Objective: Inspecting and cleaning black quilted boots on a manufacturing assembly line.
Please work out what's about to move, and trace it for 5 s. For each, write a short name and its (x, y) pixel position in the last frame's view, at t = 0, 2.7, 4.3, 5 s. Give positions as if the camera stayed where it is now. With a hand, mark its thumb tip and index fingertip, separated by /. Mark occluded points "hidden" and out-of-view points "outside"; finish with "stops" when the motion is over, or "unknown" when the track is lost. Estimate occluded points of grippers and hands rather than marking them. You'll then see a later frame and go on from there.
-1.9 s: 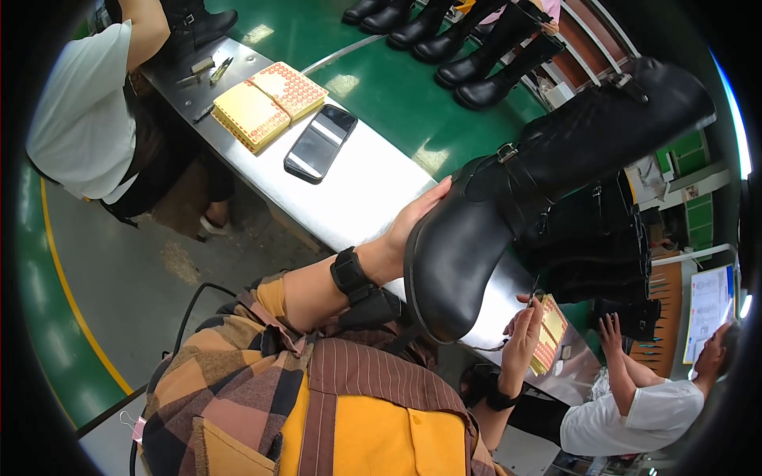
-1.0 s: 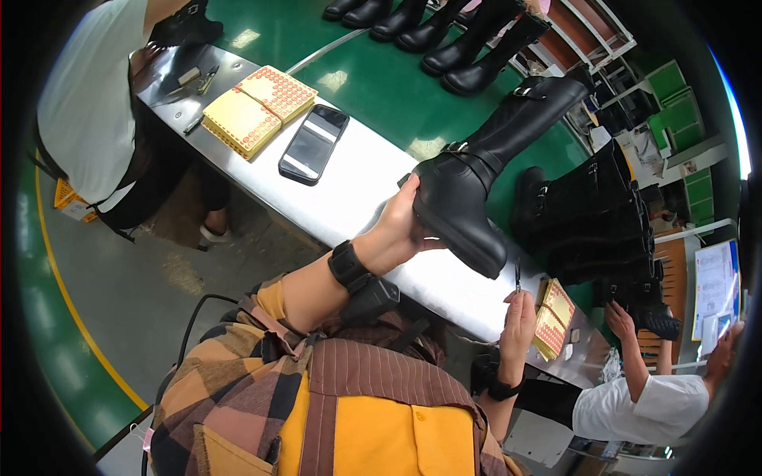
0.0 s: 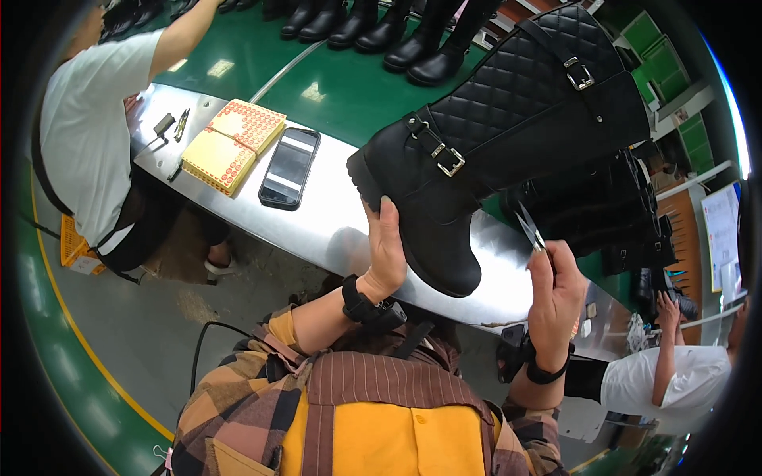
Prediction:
black quilted boot: (494, 137) (490, 50) (504, 61) (504, 61)
black quilted boot: hidden (517, 55) (506, 70) (506, 70)
thread snips: (531, 230) (572, 306) stops
pair of black quilted boots: (569, 196) (569, 196) (562, 151) (429, 21)
left hand: (386, 201)/(403, 179) (356, 138)/(348, 134) (547, 216)/(540, 172) (403, 41)/(383, 32)
right hand: (538, 251)/(536, 260) (482, 95)/(469, 102) (518, 213)/(547, 196) (504, 218)/(504, 213)

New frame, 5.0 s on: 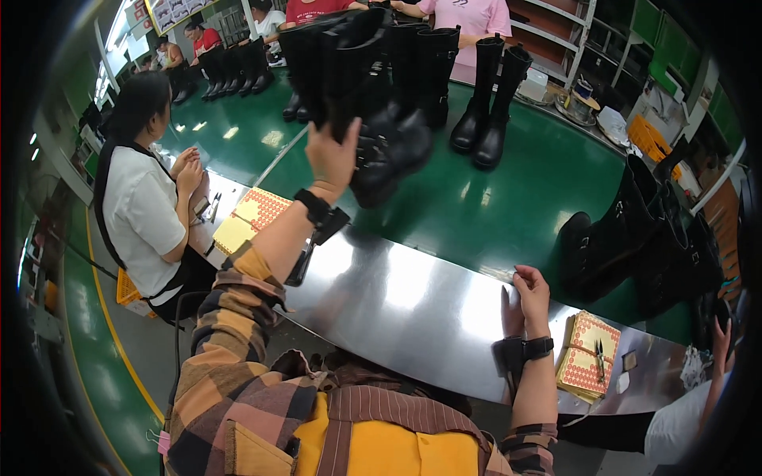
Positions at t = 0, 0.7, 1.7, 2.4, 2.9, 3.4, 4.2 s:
pair of black quilted boots: (355, 105) (292, 114) (285, 150) stops
black quilted boot: (613, 226) (613, 226) (541, 325) (412, 243) (407, 255) (421, 280) (407, 234)
black quilted boot: (649, 238) (649, 238) (611, 319) (589, 314) (604, 336) stops
left hand: (360, 123)/(345, 117) (301, 146)/(281, 142) (485, 346)/(498, 279) (400, 301)/(407, 289) (373, 302)/(284, 227) (334, 425)/(367, 413) (378, 257)/(294, 216)
right hand: (516, 276)/(517, 269) (536, 280)/(548, 265) (566, 346)/(606, 304) (549, 347)/(556, 341) (558, 394)/(580, 404) (461, 248)/(463, 225) (472, 272)/(472, 258)

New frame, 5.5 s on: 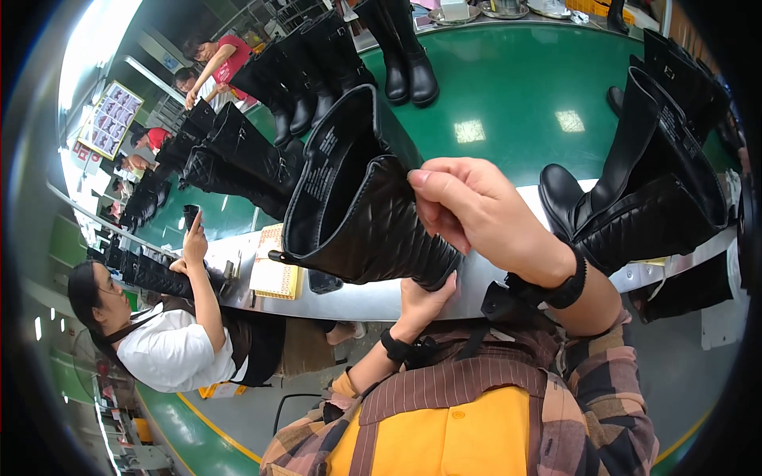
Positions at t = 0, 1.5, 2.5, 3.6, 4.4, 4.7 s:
black quilted boot: (637, 190) (637, 190) (613, 183) (604, 189) (603, 189) (605, 181)
left hand: (457, 279)/(443, 256) (445, 257)/(418, 237) (547, 266)/(540, 274) (506, 255)/(510, 259) (447, 164)/(439, 114) (415, 280)/(359, 259)
right hand: (419, 172)/(433, 217) (444, 243)/(446, 233) (560, 277)/(564, 256) (558, 276)/(564, 250) (557, 278)/(566, 248) (563, 275)/(566, 237)

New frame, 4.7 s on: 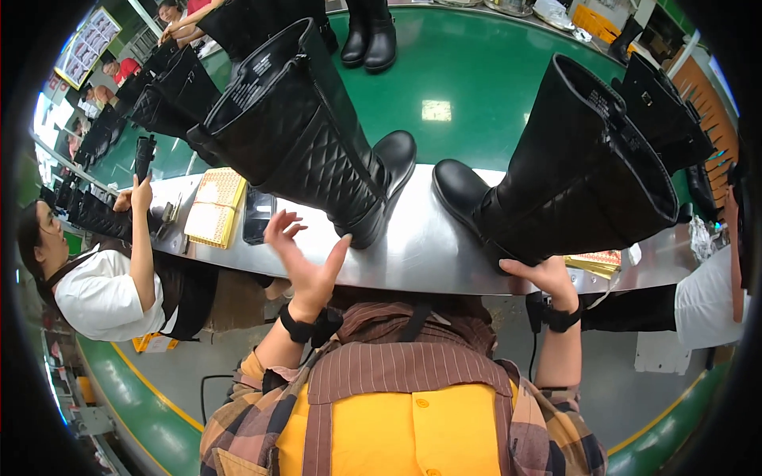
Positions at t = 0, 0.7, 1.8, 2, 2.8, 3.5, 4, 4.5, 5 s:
black quilted boot: (312, 143) (341, 109) (464, 150) (487, 199) (434, 96) (389, 69) (386, 68) (384, 61) (384, 56)
black quilted boot: (566, 178) (514, 117) (567, 132) (577, 121) (516, 67) (466, 64) (465, 65) (471, 55) (471, 52)
left hand: (348, 241)/(293, 209) (383, 130)/(403, 124) (367, 136)/(371, 117) (380, 142)/(411, 143) (369, 140)/(401, 137) (361, 134)/(379, 130) (360, 133)/(376, 131) (361, 137)/(370, 128) (359, 137)/(366, 128)
right hand: (505, 263)/(513, 226) (482, 147)/(464, 136) (466, 179)/(455, 169) (470, 178)/(457, 170) (485, 151)/(459, 147) (496, 148)/(481, 138) stops

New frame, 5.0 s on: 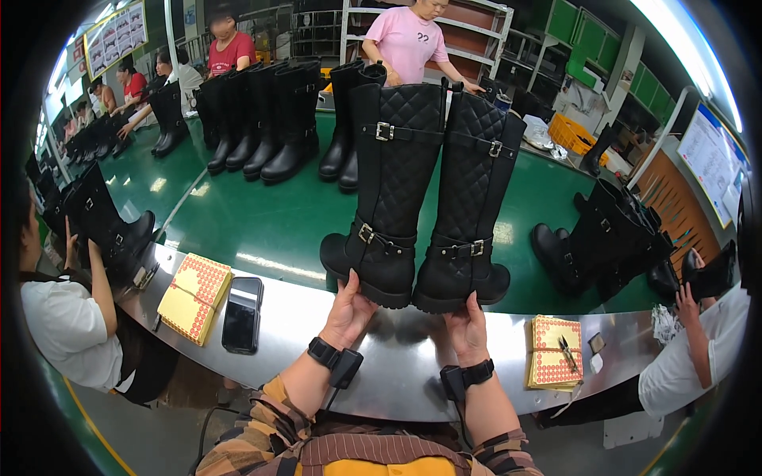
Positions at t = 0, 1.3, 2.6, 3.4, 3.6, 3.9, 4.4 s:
black quilted boot: (391, 196) (472, 308) (415, 143) (404, 148) stops
black quilted boot: (470, 202) (485, 356) (437, 140) (436, 150) stops
black quilted boot: (589, 238) (589, 238) (589, 238) (589, 238) (589, 238) (582, 236) (574, 232)
black quilted boot: (631, 244) (631, 244) (631, 244) (631, 244) (622, 252) (615, 259) (607, 256)
left hand: (352, 271)/(357, 258) (421, 329)/(441, 333) (394, 316)/(402, 315) (389, 306)/(397, 307) (391, 307)/(398, 308) (394, 306)/(400, 308) (405, 312)/(406, 309)
right hand: (476, 293)/(466, 279) (478, 344)/(477, 306) (409, 204)/(423, 182) (475, 272)/(483, 242) (599, 214)/(620, 187) (614, 231)/(630, 227) (603, 212)/(624, 209)

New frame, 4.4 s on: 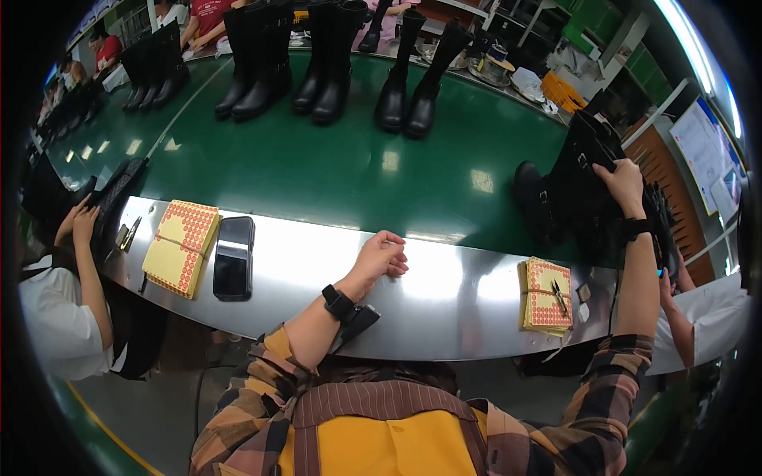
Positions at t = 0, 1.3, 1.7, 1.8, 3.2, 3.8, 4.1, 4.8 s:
black quilted boot: (569, 181) (350, 210) (405, 251) (401, 246) (333, 219) (351, 222) (372, 240) (364, 236)
black quilted boot: (601, 208) (536, 248) (567, 264) stops
left hand: (404, 246)/(404, 244) (378, 284)/(364, 268) (412, 341)/(396, 276) (399, 386)/(409, 345) (375, 313)/(348, 282) (382, 314)/(349, 274) (388, 318)/(299, 246) (379, 310)/(343, 273)
right hand: (600, 166)/(619, 167) (501, 301)/(513, 288) (460, 303)/(474, 271) (445, 272)/(458, 223) (405, 288)/(401, 310) (440, 227)/(428, 267) (427, 249)/(407, 275) (469, 238)/(453, 281)

